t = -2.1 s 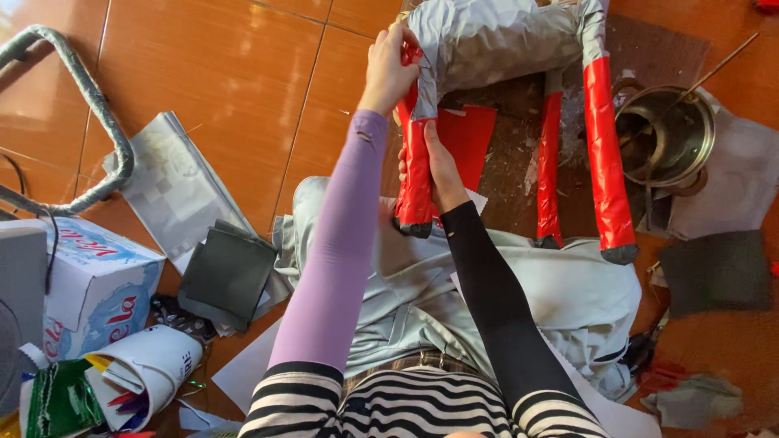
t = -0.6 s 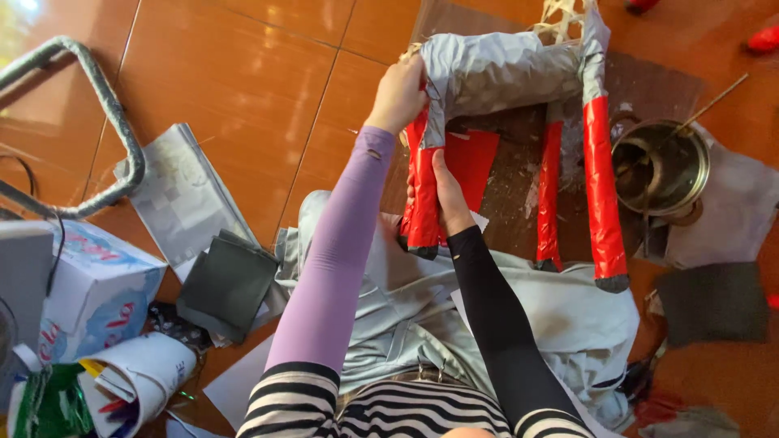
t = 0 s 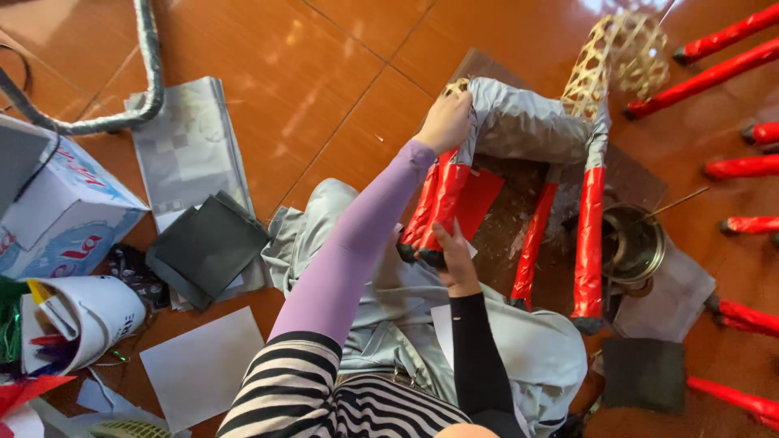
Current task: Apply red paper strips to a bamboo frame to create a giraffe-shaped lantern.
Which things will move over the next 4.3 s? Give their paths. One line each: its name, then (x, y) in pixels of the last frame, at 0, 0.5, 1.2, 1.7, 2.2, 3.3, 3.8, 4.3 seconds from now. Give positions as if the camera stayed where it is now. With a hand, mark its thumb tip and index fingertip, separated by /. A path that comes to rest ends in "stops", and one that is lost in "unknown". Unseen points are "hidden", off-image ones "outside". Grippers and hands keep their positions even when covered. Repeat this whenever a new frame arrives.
bamboo animal frame with red legs: (523, 140) (555, 125) (352, 112) (342, 193) stops
red paper strip with white back: (443, 331) (443, 331) (443, 331) (443, 331) (437, 361) (459, 355) (541, 307) (569, 303)
left hand: (467, 115)/(467, 94) (402, 216)/(415, 182) (315, 240)/(296, 195) (250, 232)/(264, 194) (403, 363)/(404, 351) (381, 299)/(379, 295) (411, 279)/(422, 267) (451, 280)/(458, 273)
right hand: (436, 224)/(436, 210) (502, 244)/(476, 196) (382, 242)/(390, 201) (427, 256)/(420, 225) (443, 358)/(454, 329) (529, 368)/(524, 329) (641, 326)/(630, 337) (680, 328)/(655, 337)

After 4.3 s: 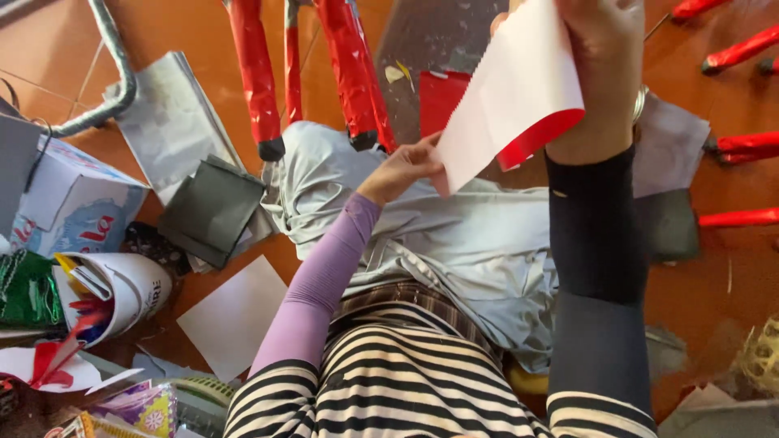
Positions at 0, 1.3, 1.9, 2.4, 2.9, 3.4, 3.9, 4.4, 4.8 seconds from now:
red paper strip with white back: (517, 91) (494, 147) (465, 191) (464, 190) (455, 213) (452, 226) (433, 210) (425, 229) (422, 221)
left hand: (440, 166)/(447, 161) (412, 189)/(419, 177) (455, 209)/(462, 180) (446, 206)/(449, 199) (446, 208)/(449, 203) (438, 211)/(438, 206) (432, 192)/(440, 194) (437, 204)/(449, 205) (443, 198)/(451, 173)
right hand: (579, 15)/(568, 44) (590, 91)/(587, 60) (452, 192)/(447, 186) (446, 199)/(450, 189) (452, 197)/(452, 205) (475, 191)/(476, 200) (435, 225)/(430, 210) (336, 317)/(342, 304) (434, 235)/(427, 229)

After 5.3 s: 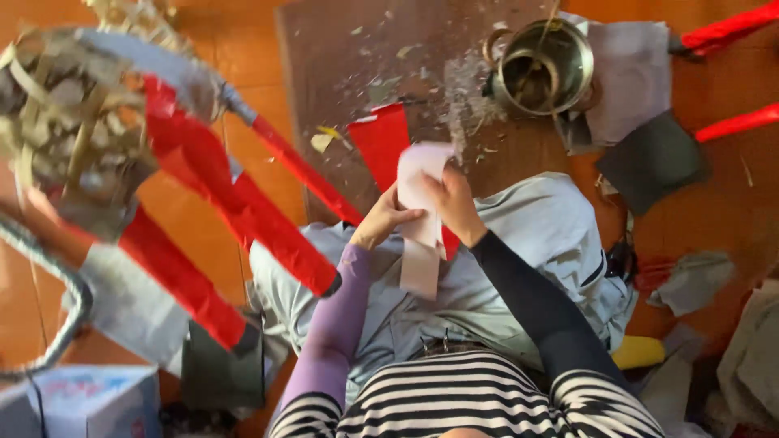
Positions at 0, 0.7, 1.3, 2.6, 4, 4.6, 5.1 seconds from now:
red paper strip with white back: (422, 201) (405, 142) (401, 143) (402, 138) (388, 147) (388, 136) (393, 144)
red paper strip with white back: (420, 268) (399, 103) (392, 114) (403, 83) stops
glue brush: (557, 122) (549, 106) (533, 92) (388, 84) (438, 238) (383, 88) (395, 83)
left hand: (425, 213)/(424, 181) (406, 194)/(395, 178) (401, 195)/(391, 174) (401, 189)/(396, 191) (389, 182)/(399, 175) (396, 198)/(404, 191) (400, 200)/(409, 194)
right hand: (426, 174)/(422, 169) (575, 125)/(574, 121) (546, 110)/(553, 108) (418, 111)/(416, 105) (461, 263)/(459, 244) (409, 125)/(400, 107) (411, 112)/(407, 107)

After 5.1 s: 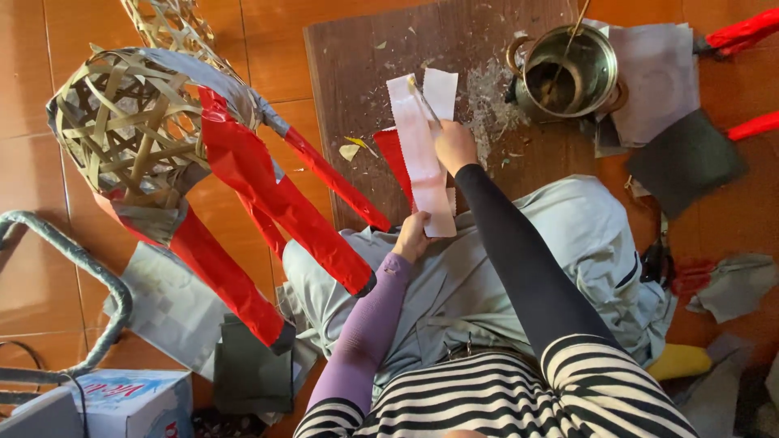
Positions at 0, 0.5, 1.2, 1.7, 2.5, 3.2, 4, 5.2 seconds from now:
bamboo animal frame with red legs: (183, 146) (183, 146) (183, 146) (183, 146) (183, 146) (183, 146) (163, 138) (187, 133)
red paper strip with white back: (421, 158) (432, 150) (397, 186) (326, 264) (190, 236) (127, 217) (149, 194) (111, 205)
glue brush: (425, 102) (443, 88) (511, 121) stops
left hand: (429, 212)/(437, 207) (432, 210)/(442, 206) (413, 198)/(416, 184) (293, 228)/(298, 197) (199, 248)/(197, 240) (99, 228)/(102, 232) (154, 188)/(149, 184) (101, 187)/(104, 177)
right hand: (440, 129)/(436, 124) (453, 118)/(443, 118) (433, 207)/(426, 208) (404, 306)/(396, 297) (187, 223)/(195, 233) (163, 157)/(165, 163) (180, 151)/(177, 162) (142, 184)/(133, 165)

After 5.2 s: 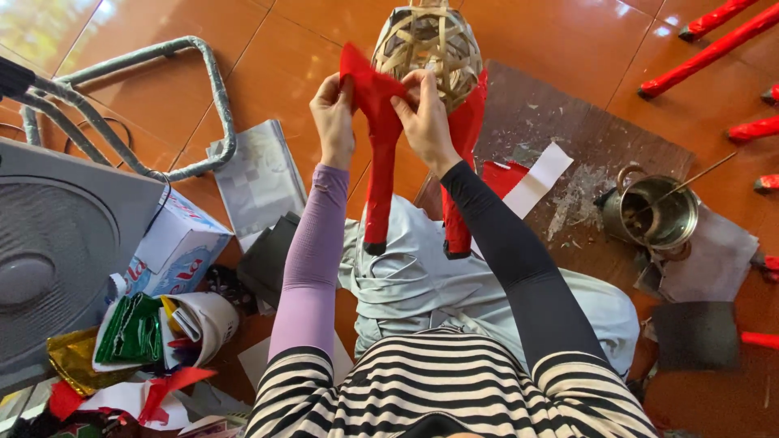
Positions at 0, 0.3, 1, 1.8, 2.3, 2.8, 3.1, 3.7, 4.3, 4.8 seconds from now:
bamboo animal frame with red legs: (426, 85) (424, 83) (436, 87) (434, 89) (433, 98) (432, 119) stops
red paper strip with white back: (375, 95) (380, 96) (388, 98) (393, 109) (390, 108) (388, 120) stops
red paper strip with white back: (533, 185) (533, 185) (533, 185) (533, 185) (533, 185) (533, 185) (547, 202) (531, 211) (520, 212) (508, 213)
glue brush: (646, 237) (646, 237) (646, 237) (646, 237) (646, 237) (646, 237) (646, 237) (673, 259) (628, 238) (533, 174)
left hand: (349, 78)/(356, 73) (351, 66)/(359, 71) (371, 63)/(368, 65) (376, 70)/(380, 81) (359, 106)/(365, 76) (397, 255)/(401, 259) (495, 271)/(498, 250) (483, 257)/(477, 234) (486, 253)/(494, 248) (480, 261)/(488, 256)
right hand: (394, 96)/(405, 80) (391, 96)/(401, 83) (407, 80)/(419, 88) (405, 86)/(417, 92) (404, 98)/(411, 91) (506, 257)/(510, 253) (544, 267)/(545, 264) (681, 267)/(681, 267) (633, 274)/(627, 261) (543, 199)/(542, 196)

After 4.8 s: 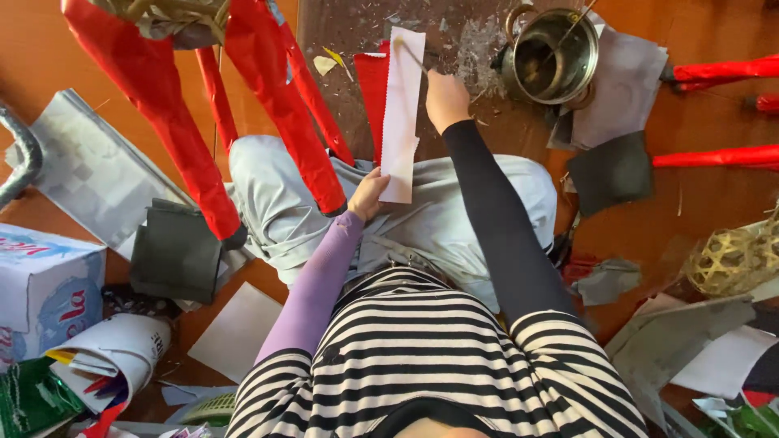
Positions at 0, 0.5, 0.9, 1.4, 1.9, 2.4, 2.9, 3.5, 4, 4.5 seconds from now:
bamboo animal frame with red legs: (195, 55) (195, 55) (195, 55) (195, 55) (195, 55) (195, 55) (195, 55) (195, 55) (173, 52) (188, 32)
red paper strip with white back: (122, 51) (122, 51) (122, 51) (122, 51) (122, 51) (122, 51) (122, 51) (122, 51) (96, 73) (122, 57)
red paper strip with white back: (400, 116) (406, 115) (408, 125) (406, 120) (419, 148) (424, 152) (422, 156) (452, 150) (341, 109) (331, 96)
glue brush: (413, 57) (422, 182) (414, 203) (438, 199) (434, 97) (496, 106) (548, 136) stops
left hand: (390, 176)/(397, 166) (390, 163)/(403, 161) (392, 149)/(407, 146) (388, 149)/(404, 143) (395, 197)/(409, 195) (398, 197)/(414, 198) (422, 174)/(427, 159) (270, 168)/(318, 149) (307, 214)/(306, 170) (261, 101)/(290, 70)
right hand: (435, 84)/(433, 79) (446, 217)/(439, 203) (437, 238)/(435, 230) (461, 236)/(456, 208) (439, 130)/(435, 110) (489, 132)/(490, 119) (458, 185)/(455, 178) (474, 148)/(465, 156) (352, 112)/(341, 109) (348, 108)/(333, 102)

